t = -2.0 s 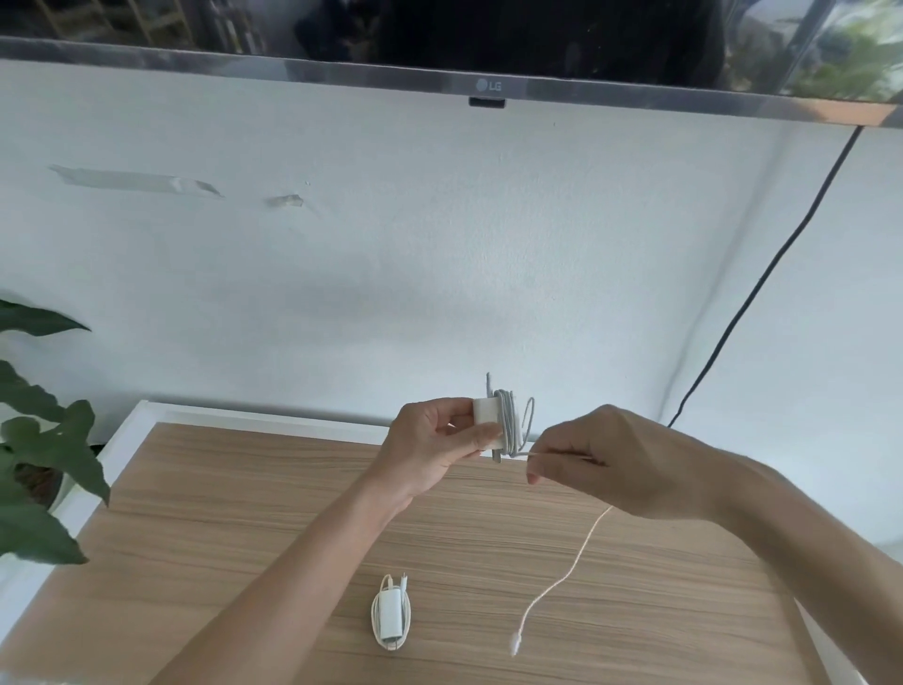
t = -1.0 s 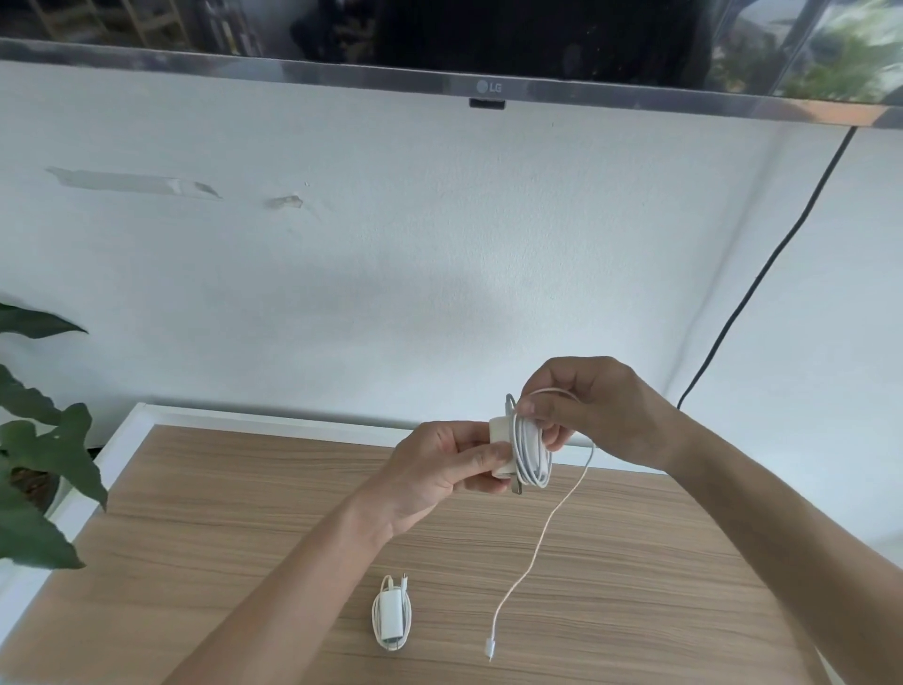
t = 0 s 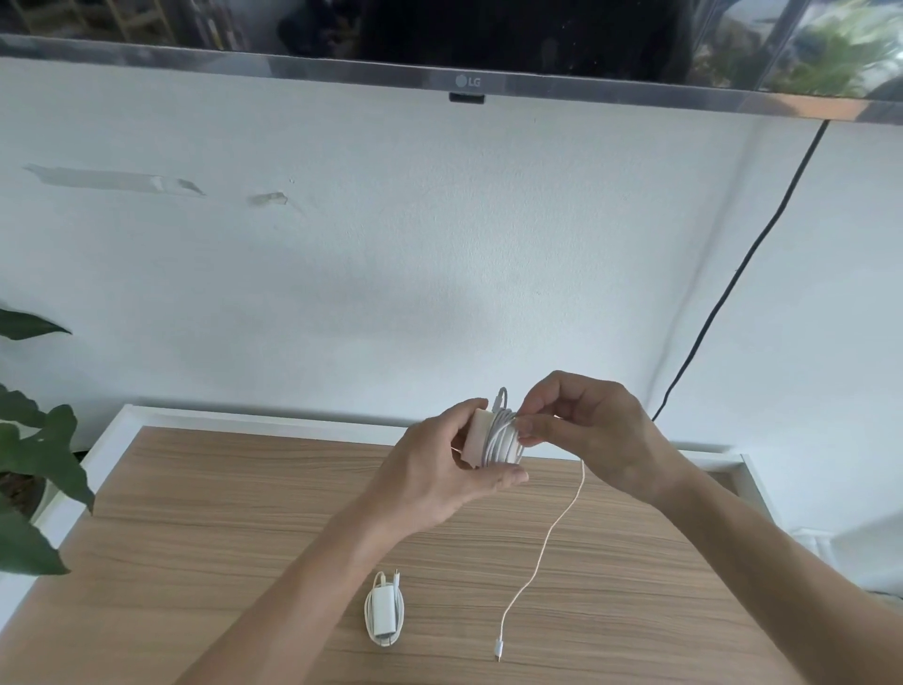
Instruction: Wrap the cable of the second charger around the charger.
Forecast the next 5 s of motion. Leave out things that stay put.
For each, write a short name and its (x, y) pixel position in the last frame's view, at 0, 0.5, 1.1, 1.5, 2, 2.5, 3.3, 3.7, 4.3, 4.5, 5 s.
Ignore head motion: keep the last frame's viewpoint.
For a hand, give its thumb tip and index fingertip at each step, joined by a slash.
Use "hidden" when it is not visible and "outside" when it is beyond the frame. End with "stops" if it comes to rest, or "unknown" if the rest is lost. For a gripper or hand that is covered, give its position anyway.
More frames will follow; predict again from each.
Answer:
white charger with cable: (494, 438) (497, 438) (504, 426) (514, 421) (511, 420) (516, 423) (514, 411) (519, 408) (509, 404) (516, 406) (523, 430)
left hand: (534, 474)/(504, 437) (501, 443)/(504, 441) (504, 427)/(508, 409) (510, 427)/(510, 386) (502, 400)/(514, 394) (504, 410)/(519, 397) (489, 400)/(500, 371) (494, 401)/(497, 368) (489, 399)/(497, 362) (502, 407)/(501, 370) (497, 423)/(509, 394)
right hand: (525, 425)/(528, 421) (535, 422)/(533, 420) (520, 461)/(526, 410) (532, 456)/(536, 409) (525, 455)/(527, 396) (527, 455)/(543, 401) (543, 427)/(537, 381) (537, 442)/(542, 381) (525, 434)/(525, 383) (528, 441)/(522, 388) (535, 466)/(534, 406)

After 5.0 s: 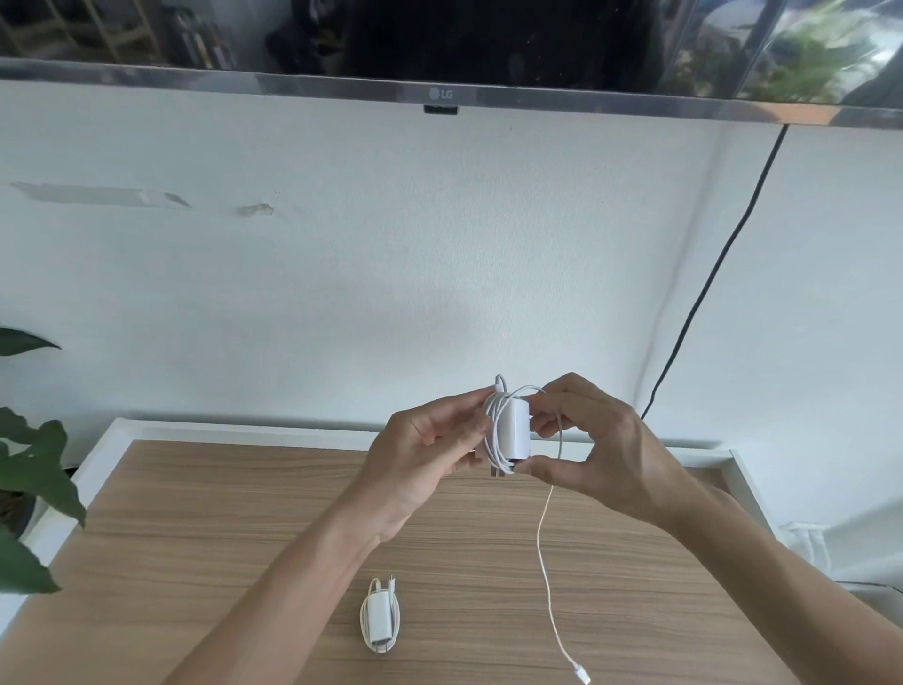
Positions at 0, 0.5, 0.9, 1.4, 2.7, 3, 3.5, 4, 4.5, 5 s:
white charger with cable: (509, 429) (516, 445) (525, 448) (524, 451) (517, 470) (508, 493) (503, 494) (490, 473) (486, 446) (500, 454)
left hand: (483, 424)/(495, 395) (505, 457)/(508, 406) (515, 458)/(520, 410) (533, 497)/(515, 414) (514, 489)/(516, 437) (503, 514)/(507, 460) (500, 521)/(504, 463) (491, 501)/(491, 437) (488, 460)/(477, 416) (492, 474)/(492, 424)
right hand: (521, 464)/(520, 406) (528, 485)/(540, 430) (536, 496)/(554, 429) (532, 495)/(553, 437) (528, 512)/(548, 449) (538, 466)/(559, 447) (552, 405)/(560, 414) (553, 407)/(560, 417) (507, 488)/(524, 510) (508, 488)/(514, 516)

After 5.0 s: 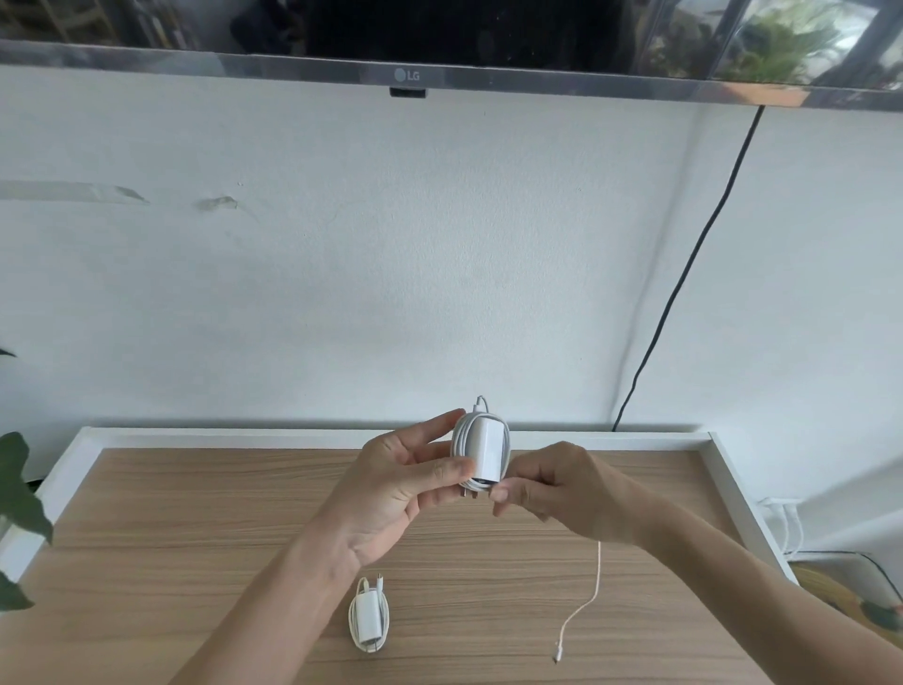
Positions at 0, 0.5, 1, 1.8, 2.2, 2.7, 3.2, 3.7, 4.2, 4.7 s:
white charger with cable: (483, 451) (476, 428) (481, 428) (488, 429) (496, 432) (498, 431) (487, 434) (492, 436) (468, 404) (461, 408)
left hand: (475, 471)/(474, 420) (470, 448)/(465, 408) (476, 447)/(471, 407) (480, 449)/(482, 403) (490, 453)/(487, 404) (500, 451)/(485, 398) (493, 450)/(474, 406) (479, 458)/(476, 414) (468, 421)/(450, 391) (469, 426)/(445, 406)
right hand: (492, 485)/(499, 512) (493, 456)/(510, 498) (505, 462)/(507, 377) (517, 436)/(506, 388) (525, 430)/(507, 391) (513, 461)/(507, 399) (505, 455)/(497, 429) (516, 451)/(526, 473) (520, 461)/(503, 452) (517, 470)/(527, 493)

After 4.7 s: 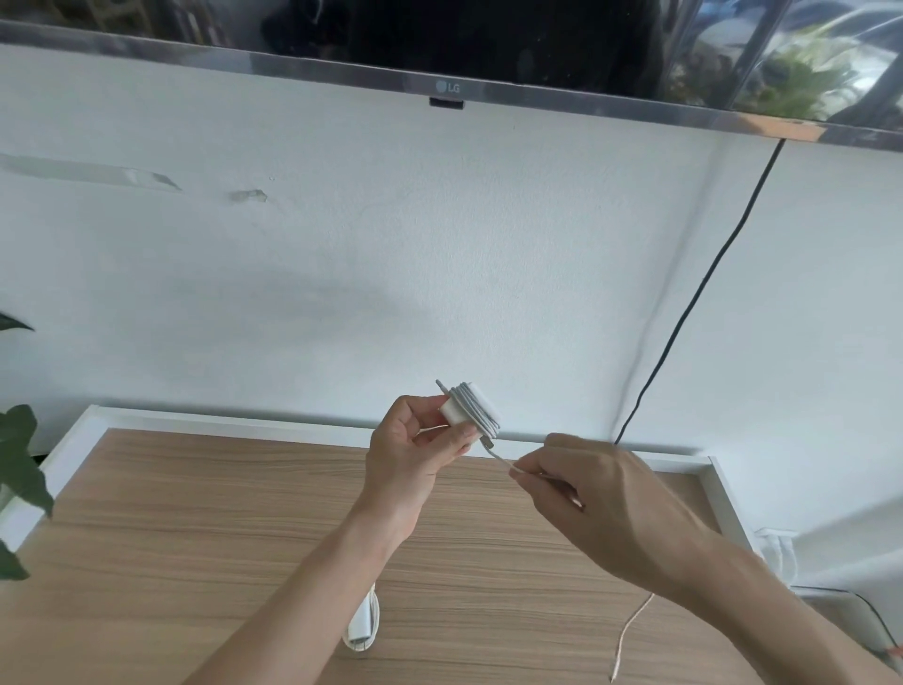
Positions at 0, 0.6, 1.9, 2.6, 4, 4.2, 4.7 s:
white charger with cable: (470, 411) (460, 405) (508, 431) (481, 417) (510, 459) stops
left hand: (476, 430)/(453, 408) (457, 417)/(444, 392) (501, 460)/(485, 412) (472, 434)/(463, 398) (499, 475)/(499, 418) (501, 473)/(514, 415) (499, 475)/(513, 418)
right hand: (522, 475)/(530, 499) (528, 483)/(539, 507) (512, 384)/(513, 390) (502, 475)/(535, 497) (526, 427)/(531, 422) (522, 423)/(531, 415) (526, 404)/(540, 409)

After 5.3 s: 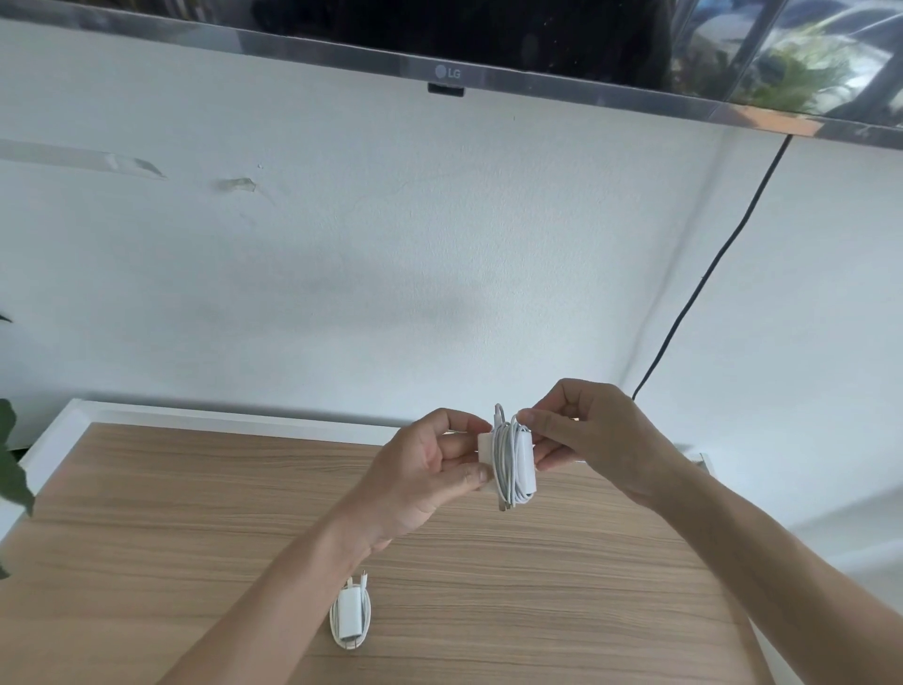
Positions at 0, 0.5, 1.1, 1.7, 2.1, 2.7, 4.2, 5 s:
white charger with cable: (509, 460) (497, 468) (495, 464) (484, 467) (485, 459) (480, 458) (479, 470) (472, 463)
left hand: (485, 476)/(486, 438) (501, 452)/(484, 438) (482, 434)/(469, 442) (477, 448)/(457, 446) (492, 452)/(467, 421) (485, 474)/(466, 434) (477, 455)/(467, 453) (469, 456)/(456, 448)
right hand: (524, 420)/(534, 429) (521, 434)/(532, 441) (522, 434)/(520, 436) (511, 436)/(509, 436) (512, 430)/(509, 431) (513, 425)/(508, 413) (508, 447)/(503, 453) (498, 441)/(495, 443)

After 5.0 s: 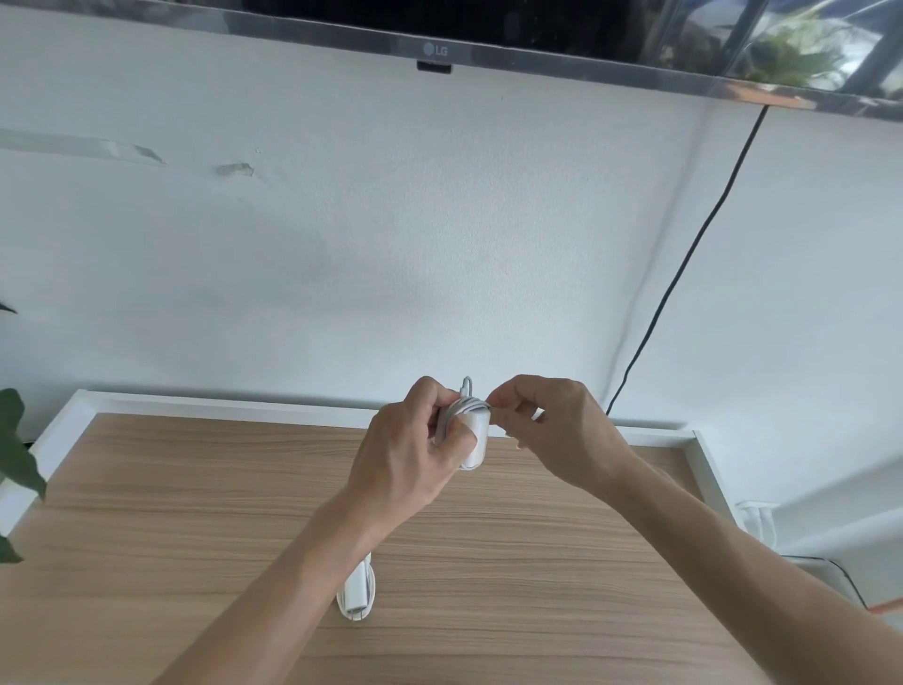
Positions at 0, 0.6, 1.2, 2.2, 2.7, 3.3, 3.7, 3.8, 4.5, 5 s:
white charger with cable: (468, 431) (488, 438) (480, 437) (481, 442) (485, 458) (483, 459) (467, 442) (470, 439) (471, 441) (480, 445)
left hand: (465, 422)/(452, 418) (482, 423)/(474, 417) (475, 420)/(469, 416) (475, 420)/(478, 408) (500, 437)/(494, 414) (502, 449)/(495, 423) (484, 422)/(474, 416) (486, 418)/(475, 415) (487, 407)/(479, 411) (499, 415)/(493, 420)
right hand: (493, 411)/(490, 413) (507, 415)/(510, 420) (502, 414)/(508, 419) (514, 407)/(516, 410) (524, 387)/(515, 389) (527, 394)/(525, 395) (531, 433)/(533, 419) (523, 440)/(522, 430) (506, 458)/(501, 458) (501, 468)/(500, 464)

